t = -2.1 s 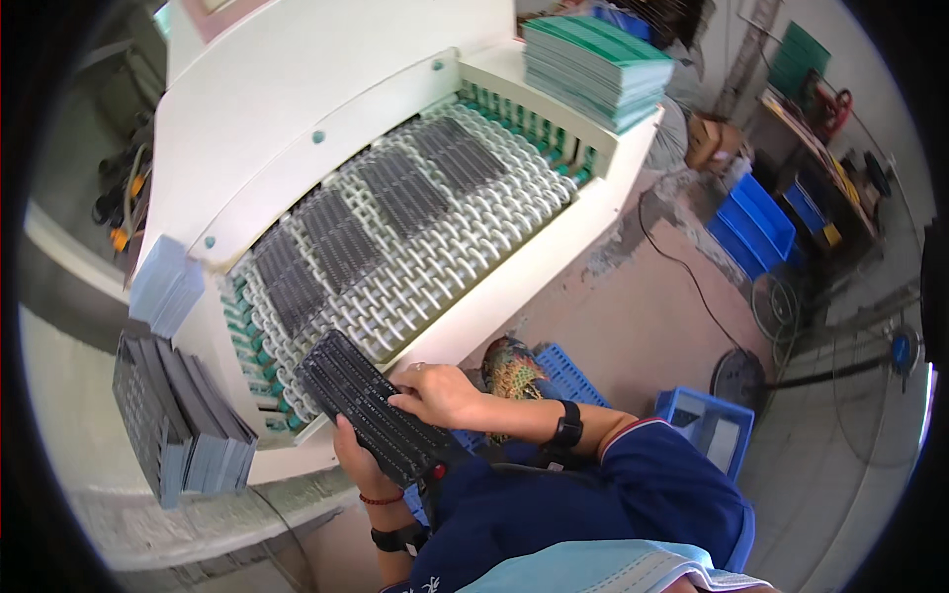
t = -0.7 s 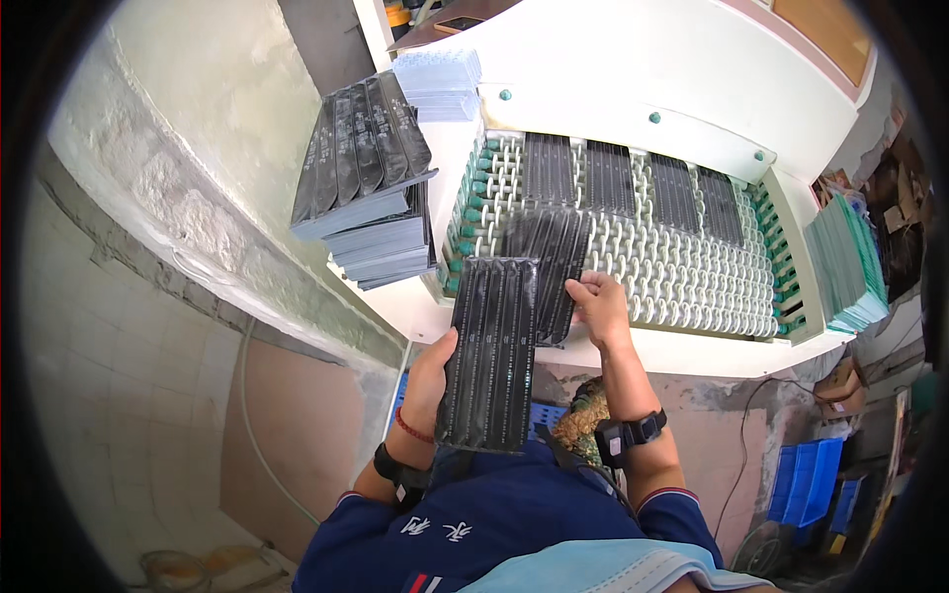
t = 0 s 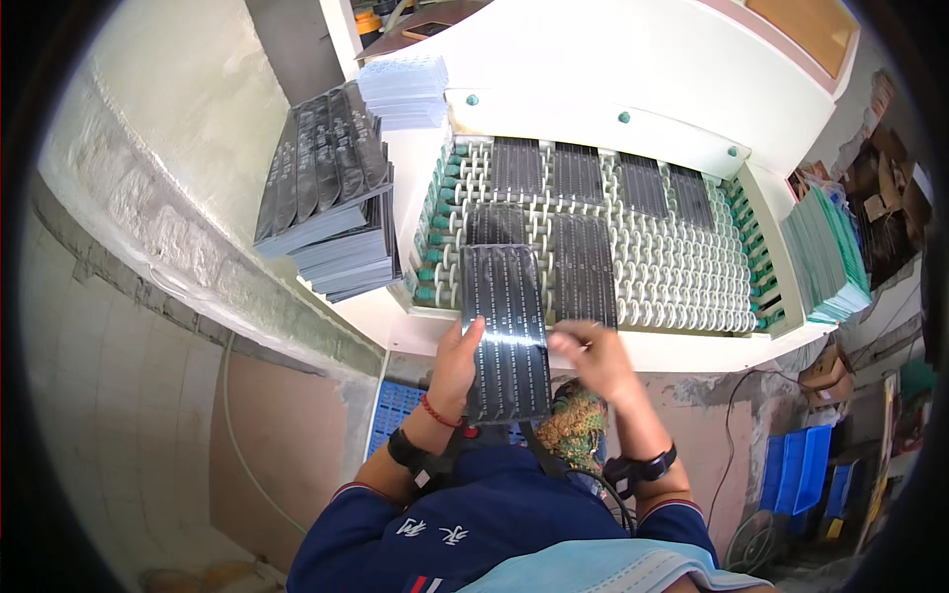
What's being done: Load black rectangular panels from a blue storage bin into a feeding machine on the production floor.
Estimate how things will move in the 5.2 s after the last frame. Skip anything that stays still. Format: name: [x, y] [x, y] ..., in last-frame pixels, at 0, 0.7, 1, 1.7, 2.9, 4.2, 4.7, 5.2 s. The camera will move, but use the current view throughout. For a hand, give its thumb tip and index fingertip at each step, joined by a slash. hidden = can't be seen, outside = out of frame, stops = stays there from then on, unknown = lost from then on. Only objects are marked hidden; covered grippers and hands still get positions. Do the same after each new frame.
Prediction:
stack of black dotted panels: [504, 334] [520, 337] [527, 325] [502, 346] [481, 343] [465, 332] [456, 356] [470, 354]
black dotted panel: hidden [651, 264] [634, 178] stops
black dotted panel: hidden hidden hidden [707, 250] [687, 186] stops
black dotted panel: hidden hidden hidden hidden hidden [553, 321] [502, 280] [504, 229]
left hand: [480, 325]/[500, 322] [487, 323]/[515, 325] [504, 317]/[521, 315] [469, 336]/[487, 329] [439, 333]/[468, 329] [445, 323]/[465, 320] [426, 344]/[452, 340] [440, 341]/[465, 340]
right hand: [561, 340]/[569, 326] [673, 283]/[684, 273] [564, 357]/[578, 334] [726, 271]/[734, 261] [525, 279]/[536, 270] [604, 330]/[601, 332] [547, 286]/[546, 293] [673, 277]/[674, 281]

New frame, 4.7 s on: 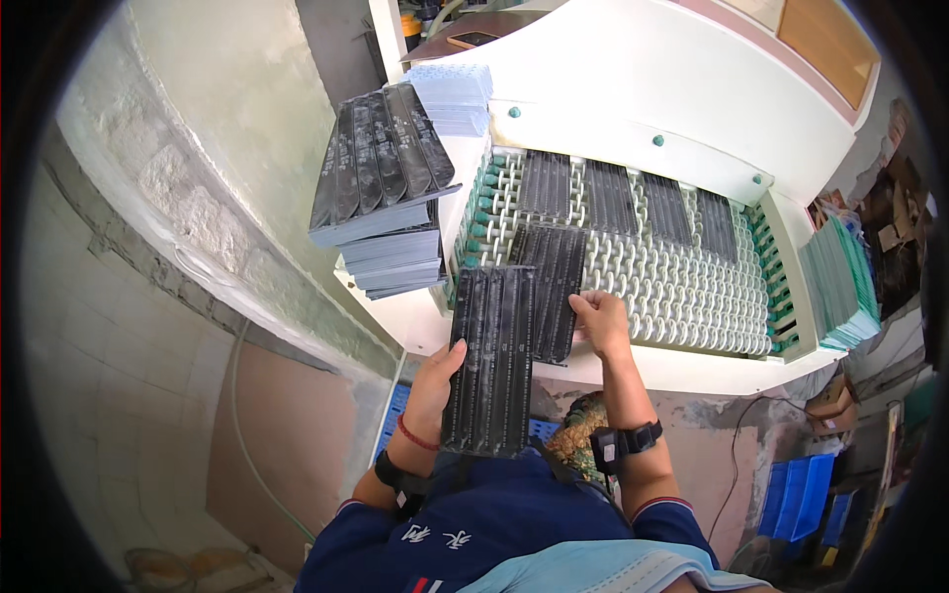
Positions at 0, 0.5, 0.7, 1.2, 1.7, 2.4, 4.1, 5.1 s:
stack of black dotted panels: [489, 360] [502, 360] [513, 356] [562, 325] [542, 345] [540, 349] [552, 334] hidden
black dotted panel: [547, 289] [552, 240] stops
black dotted panel: hidden [670, 298] [675, 298] [662, 209] stops
black dotted panel: hidden hidden hidden hidden [730, 286] [715, 225] stops
left hand: [461, 347]/[485, 344] [474, 345]/[498, 346] [484, 340]/[512, 341] [532, 323]/[549, 321] [515, 332]/[539, 335] [516, 340]/[540, 344] [524, 377]/[544, 376] [498, 328]/[514, 336]
right hand: [578, 299]/[576, 306] [697, 299]/[697, 302] [703, 308]/[707, 308] [598, 358]/[610, 340] [747, 308]/[754, 301] [567, 398]/[562, 398] [582, 386]/[578, 384] [647, 344]/[643, 350]

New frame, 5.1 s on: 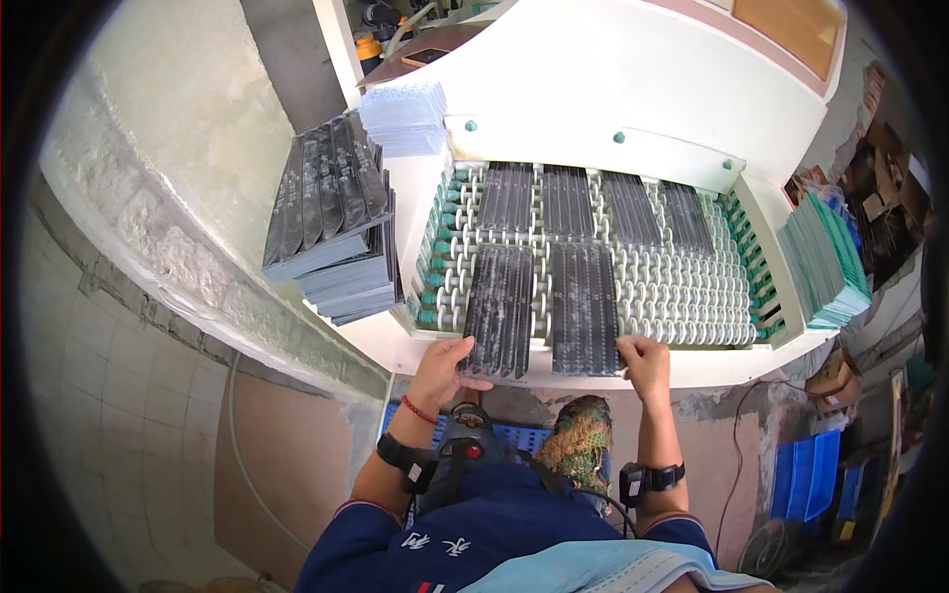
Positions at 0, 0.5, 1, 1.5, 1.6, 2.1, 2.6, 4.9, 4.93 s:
stack of black printed panels: [326, 188] [326, 188] [326, 188] [334, 182] [333, 187] [361, 179] [391, 162] [533, 325] [533, 328]
black dotted panel: [498, 311] [499, 295] [508, 182] stops
black dotted panel: [584, 308] [569, 184] stops
black dotted panel: hidden [657, 300] [628, 193] stops
left hand: [469, 343]/[487, 349] [454, 346]/[474, 357] [349, 369]/[314, 333] [372, 288]/[291, 264] [380, 283]/[288, 263] [472, 278]/[378, 231] [457, 306]/[414, 268] [519, 340]/[524, 330] [520, 338]/[525, 328]
right hand: [624, 345]/[622, 351] [698, 336]/[699, 341] [638, 274]/[633, 267] [390, 150]/[421, 171] [389, 155]/[424, 170] [454, 144]/[461, 162] [457, 146]/[455, 168] [711, 245]/[718, 240] [707, 246]/[714, 240]

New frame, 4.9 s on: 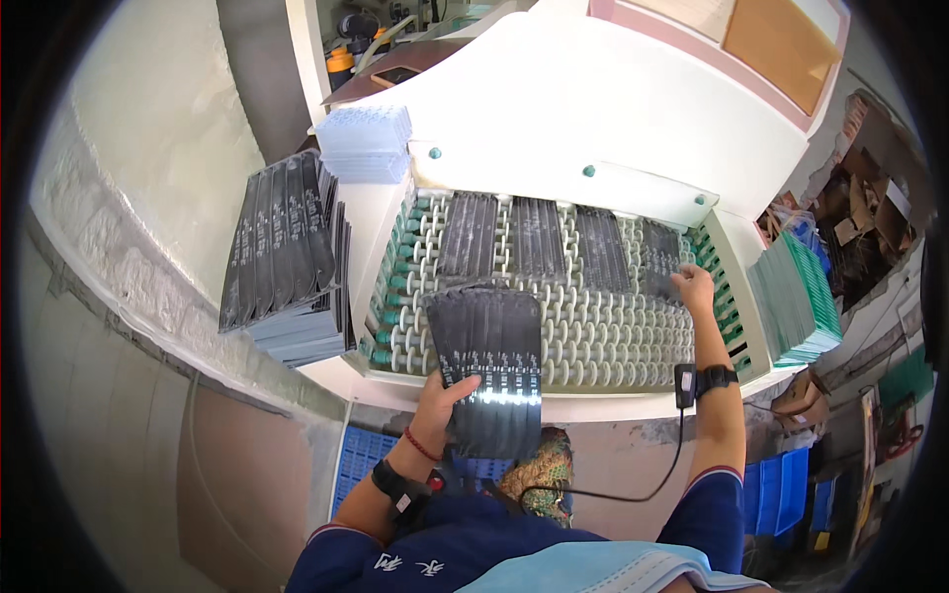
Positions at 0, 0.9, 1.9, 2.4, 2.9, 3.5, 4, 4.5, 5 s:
stack of black printed panels: [491, 371] [434, 401] [482, 387] [467, 391] [473, 393] [443, 397] [438, 402] [459, 387] [466, 389]
black printed panel: hidden [523, 354] [460, 275] stops
black printed panel: hidden hidden hidden [632, 319] [598, 253] stops
left hand: [477, 381]/[483, 370] [415, 404]/[431, 384] [467, 388]/[476, 374] [456, 395]/[466, 384] [460, 396]/[472, 390] [429, 399]/[444, 391] [427, 404]/[442, 397] [436, 385]/[461, 384] [450, 386]/[465, 380]
right hand: [674, 282]/[682, 275] [583, 356]/[577, 368] [540, 394]/[539, 399] [663, 311]/[665, 316] [644, 333]/[653, 322] [530, 337]/[543, 309] [496, 314]/[487, 293] [524, 387]/[522, 391] [518, 413]/[520, 417]

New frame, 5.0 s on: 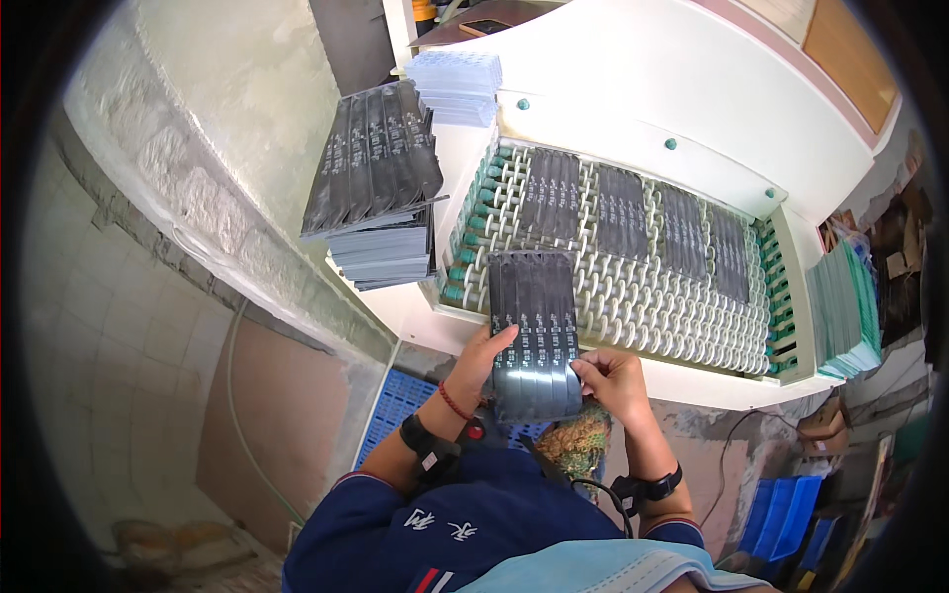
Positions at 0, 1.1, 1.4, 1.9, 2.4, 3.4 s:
stack of black printed panels: [534, 335] [504, 345] [499, 347] [546, 339] [547, 343] [537, 344]
black printed panel: hidden [556, 270] [554, 232] stops
black printed panel: hidden hidden [586, 289] [653, 274] stops
black printed panel: hidden hidden hidden hidden [689, 299] [692, 274]
left hand: [516, 331]/[530, 328] [461, 325]/[490, 328] [460, 331]/[486, 337] [521, 325]/[537, 328] [522, 332]/[541, 337] [516, 336]/[533, 336]
right hand: [578, 368]/[578, 373] [584, 310]/[579, 320] [621, 314]/[616, 322] [609, 356]/[604, 362] [709, 321]/[715, 320] [708, 331]/[710, 325]

